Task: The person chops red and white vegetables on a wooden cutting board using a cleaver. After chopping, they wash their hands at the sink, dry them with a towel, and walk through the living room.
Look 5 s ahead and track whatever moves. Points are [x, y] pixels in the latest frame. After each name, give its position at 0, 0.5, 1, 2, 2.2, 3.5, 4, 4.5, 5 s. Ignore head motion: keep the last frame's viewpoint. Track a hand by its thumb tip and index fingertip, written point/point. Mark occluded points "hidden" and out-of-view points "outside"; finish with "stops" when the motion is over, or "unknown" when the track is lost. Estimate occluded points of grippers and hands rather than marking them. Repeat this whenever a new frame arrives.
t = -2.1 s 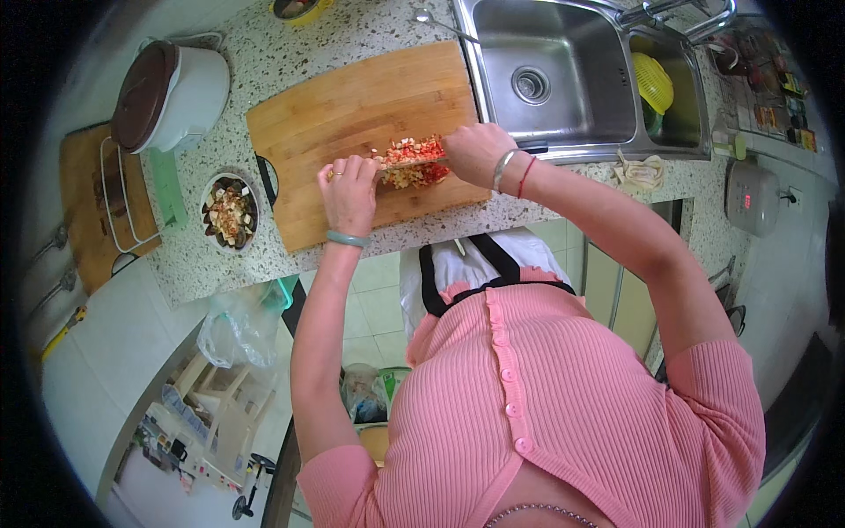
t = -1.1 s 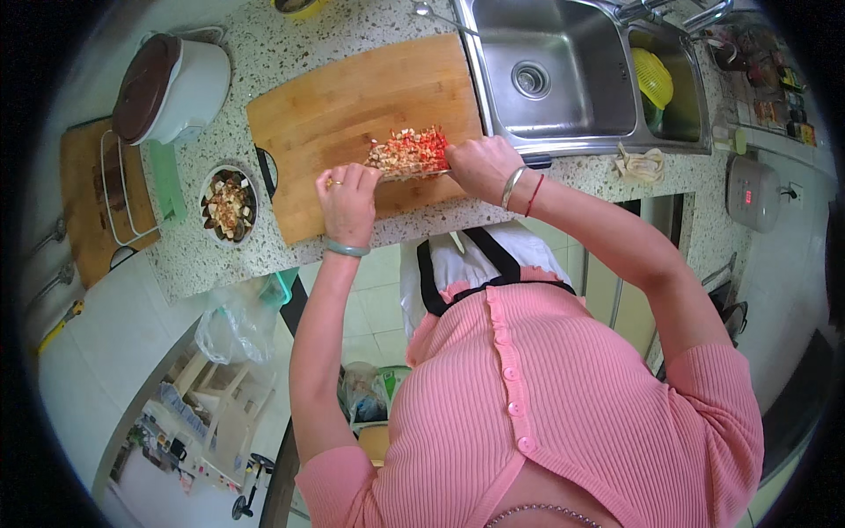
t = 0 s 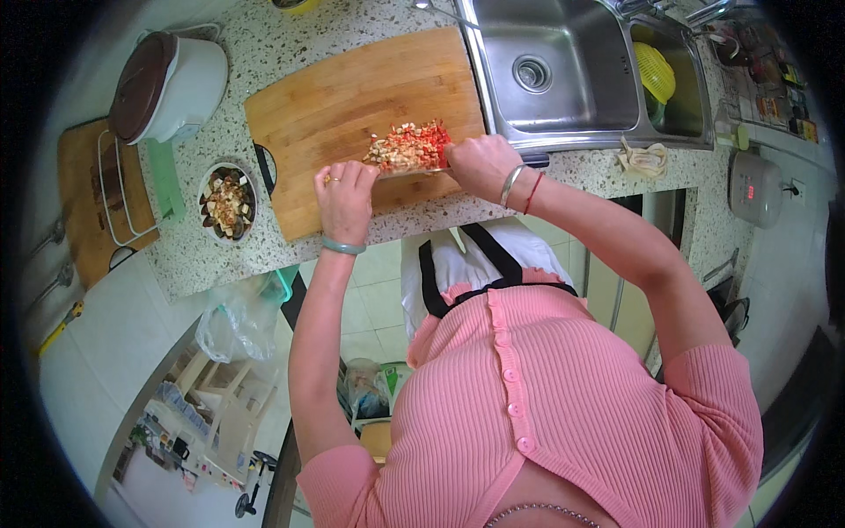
steel cleaver with black handle: [430, 170] [435, 161] [435, 158] [423, 135] [433, 144] [434, 154] [432, 161] [425, 164] [425, 167]
left hand: [370, 178]/[374, 173] [381, 168]/[382, 163] [378, 163]/[381, 160] [371, 151]/[371, 146] [378, 154]/[379, 149] [379, 161]/[383, 155] [379, 168]/[379, 164] [369, 173]/[373, 168] [372, 175]/[373, 170]
right hand: [458, 165]/[463, 166] [462, 152]/[468, 156] [459, 145]/[466, 149] [453, 128]/[461, 133] [454, 135]/[462, 135] [460, 141]/[464, 144] [460, 152]/[464, 154] [445, 160]/[457, 157] [456, 161]/[460, 163]

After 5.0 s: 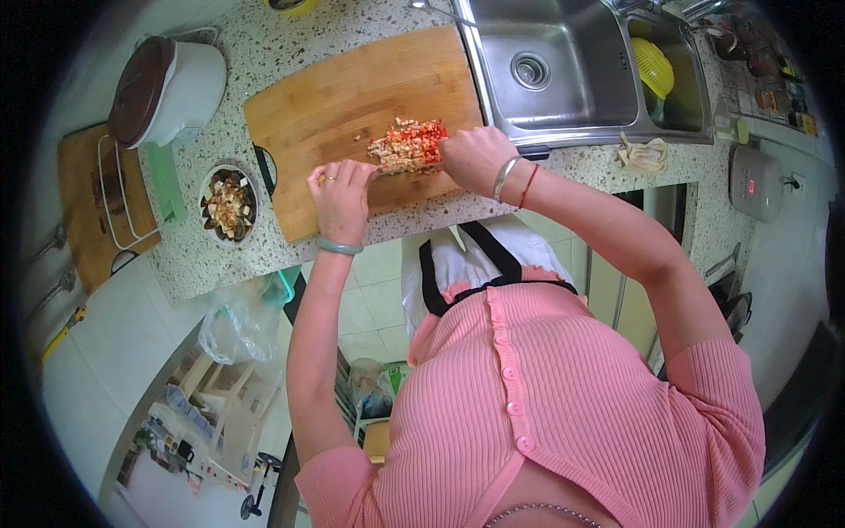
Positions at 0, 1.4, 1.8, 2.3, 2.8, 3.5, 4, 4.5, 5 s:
steel cleaver with black handle: [425, 166] [457, 163] [481, 150] [451, 125] [456, 152] [439, 143] [421, 132] [405, 130] [391, 91]
pile of chopped red and white vegetables: [408, 145] [398, 142] [409, 135] [401, 144] [391, 150] [414, 154] [415, 155] [414, 150] [421, 146]
left hand: [372, 175]/[373, 171] [483, 196]/[446, 133] [441, 189]/[408, 136] [471, 219]/[453, 158] unknown
right hand: [456, 160]/[460, 162] [491, 172]/[489, 161] [535, 153]/[531, 144] [486, 155]/[488, 176] [493, 171]/[497, 194] [482, 173]/[479, 153] [474, 141]/[465, 122] [462, 109]/[435, 97] [436, 98]/[417, 71]

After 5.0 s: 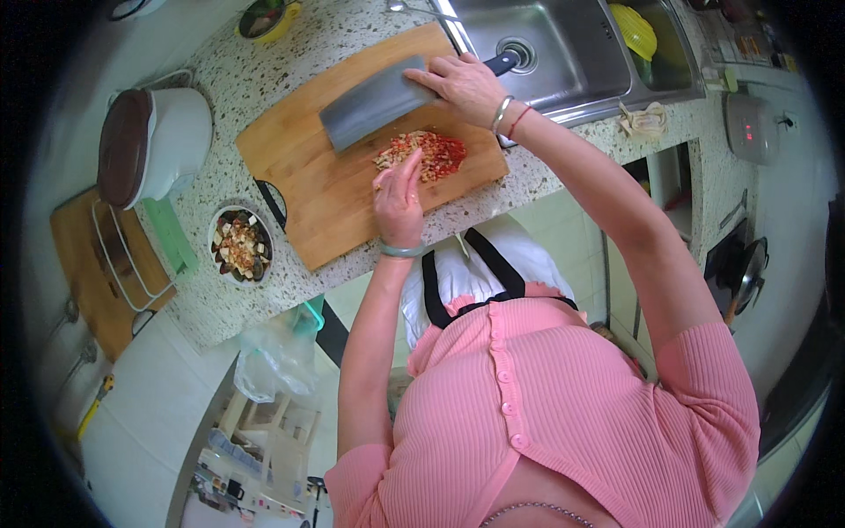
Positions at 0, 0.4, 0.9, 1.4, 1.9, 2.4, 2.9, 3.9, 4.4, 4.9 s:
left hand: [420, 175]/[418, 150] [354, 162]/[382, 142] [352, 191]/[356, 178] [518, 34]/[515, 26] outside [556, 18]/[539, 15] [529, 72]/[517, 73] [565, 33]/[557, 21] [553, 60]/[540, 45] [553, 51]/[546, 26]
right hand: [434, 99]/[410, 74] [429, 107]/[409, 80] [415, 202]/[393, 170] outside outside [577, 14]/[548, 17] [536, 75]/[529, 87] [551, 14]/[543, 17] outside [612, 1]/outside

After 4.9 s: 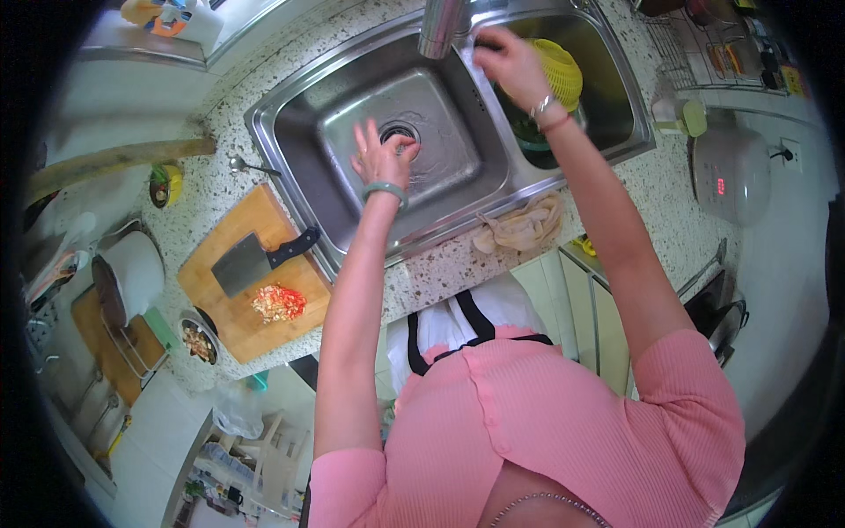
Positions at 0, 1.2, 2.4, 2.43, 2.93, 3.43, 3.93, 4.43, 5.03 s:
beige dishcloth: [520, 228] [310, 211] [343, 101] [366, 95] outside [482, 67] [453, 78] [498, 187] [397, 229]
left hand: [413, 146]/[401, 118] [329, 238]/[321, 215] [341, 155]/[327, 136] [348, 147]/[334, 129] [436, 127]/[425, 117] [462, 132]/[449, 122] [431, 151]/[417, 136] [428, 200]/[422, 183] [386, 238]/[385, 222]
right hand: [473, 58]/[475, 35] [342, 247]/[326, 229] [353, 94]/[349, 92] [375, 90]/[372, 90] [515, 7]/[519, 5] [497, 67]/[491, 62] [457, 74]/[451, 67] [490, 208]/[490, 195] [401, 251]/[389, 239]

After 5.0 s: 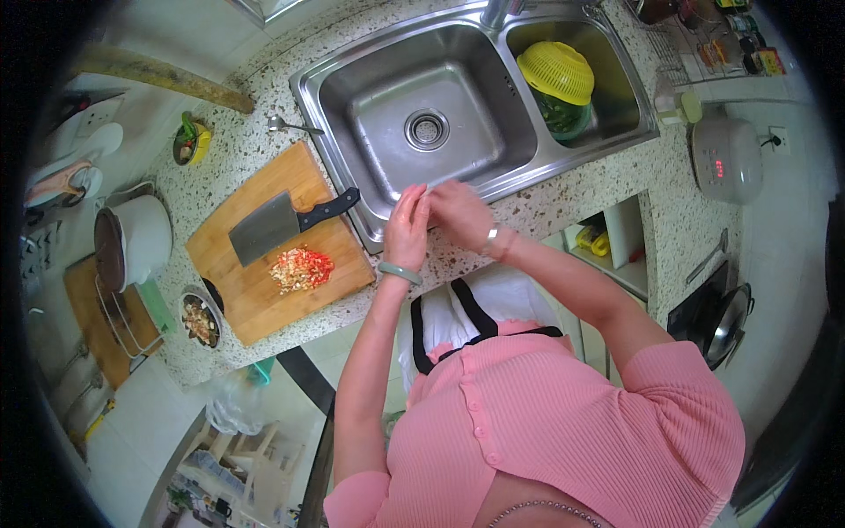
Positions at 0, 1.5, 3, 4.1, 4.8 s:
beige dishcloth: [434, 195] [517, 196] stops
translucent plastic trash bag: [238, 400] [238, 400] [233, 383] [229, 395] [246, 373]
left hand: [427, 200]/[423, 188] [467, 196]/[450, 173] [235, 426]/[232, 427] [200, 423]/[201, 418] [226, 413]/[230, 406]
right hand: [436, 218]/[426, 206] [480, 140]/[475, 133] [229, 397]/[251, 389] [231, 389]/[250, 386] [201, 377]/[208, 370]

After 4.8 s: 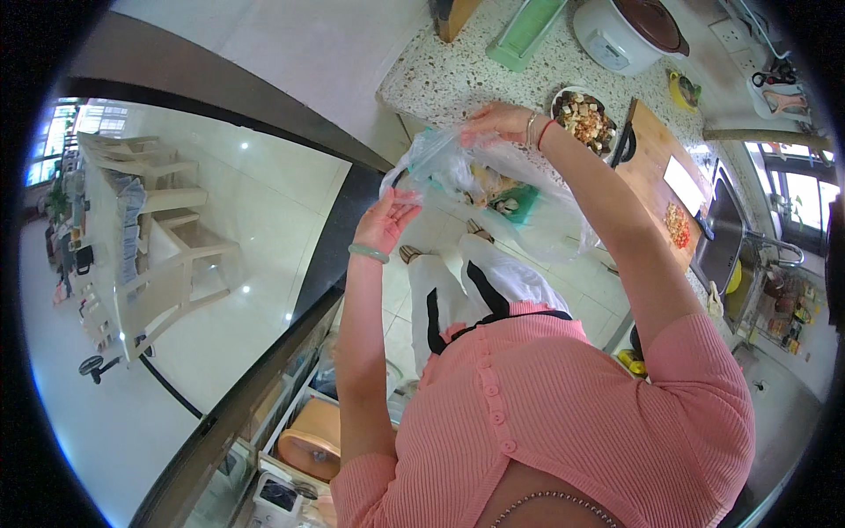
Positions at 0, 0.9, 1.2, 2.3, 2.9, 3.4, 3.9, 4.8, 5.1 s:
translucent plastic trash bag: [482, 191] [486, 194] [480, 180] [470, 188] [472, 183] [477, 182] [474, 182] [489, 166] [489, 166]
left hand: [389, 188]/[400, 189] [410, 148]/[408, 152] [386, 175]/[355, 173] [479, 251]/[478, 246] [462, 212]/[473, 224] [469, 223]/[474, 226] [444, 235]/[445, 223] [267, 243]/[287, 214] [219, 263]/[230, 240]
right hand: [462, 127]/[461, 133] [453, 126]/[458, 120] [522, 173]/[535, 147] [566, 173]/[565, 180] [497, 130]/[499, 128] [499, 132]/[496, 124] [494, 108]/[496, 124] [329, 163]/[300, 196] [222, 193]/[218, 214]

